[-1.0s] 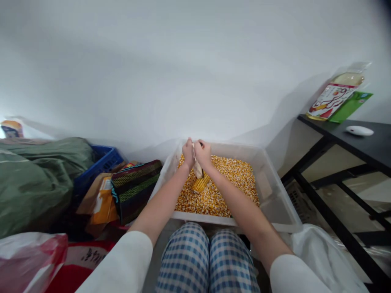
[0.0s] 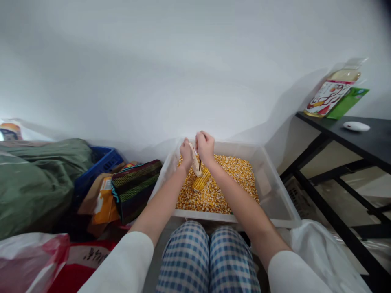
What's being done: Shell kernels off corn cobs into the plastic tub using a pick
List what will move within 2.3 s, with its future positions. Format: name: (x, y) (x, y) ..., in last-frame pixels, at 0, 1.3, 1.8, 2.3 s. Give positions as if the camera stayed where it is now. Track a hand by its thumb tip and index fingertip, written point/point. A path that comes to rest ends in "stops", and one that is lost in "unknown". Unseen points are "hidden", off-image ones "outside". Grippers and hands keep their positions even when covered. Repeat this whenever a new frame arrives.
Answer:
right hand: (196, 135)/(196, 145) (196, 137)/(197, 146) (208, 129)/(207, 140) (196, 136)/(196, 146)

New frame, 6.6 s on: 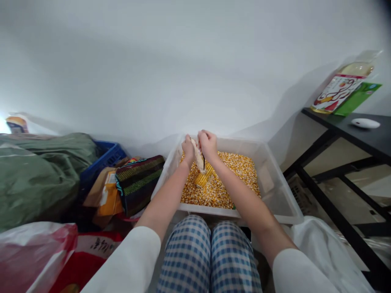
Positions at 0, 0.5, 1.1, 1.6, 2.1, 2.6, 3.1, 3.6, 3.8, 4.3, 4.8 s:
right hand: (198, 133)/(199, 143) (200, 133)/(201, 142) (205, 131)/(204, 140) (205, 130)/(205, 139) (204, 130)/(204, 140) (202, 132)/(202, 141) (201, 133)/(201, 141) (200, 133)/(201, 142) (199, 134)/(200, 143) (200, 134)/(200, 143) (205, 131)/(205, 140)

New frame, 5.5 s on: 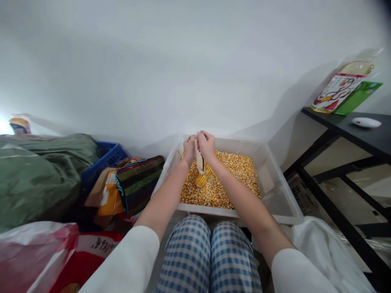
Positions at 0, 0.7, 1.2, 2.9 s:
orange-handled metal pick: (202, 155) (201, 158) (202, 158) (230, 169)

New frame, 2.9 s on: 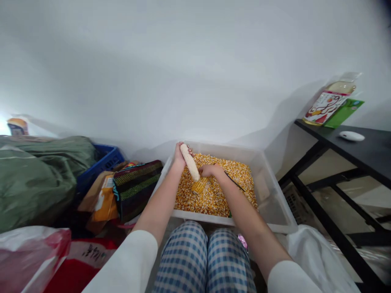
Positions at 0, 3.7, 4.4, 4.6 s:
yellow corn cob with kernels: (201, 184) (203, 167) (197, 148) (196, 144)
left hand: (182, 141)/(187, 146) (207, 170)/(199, 171) (200, 153)/(191, 150) (199, 150)/(189, 146)

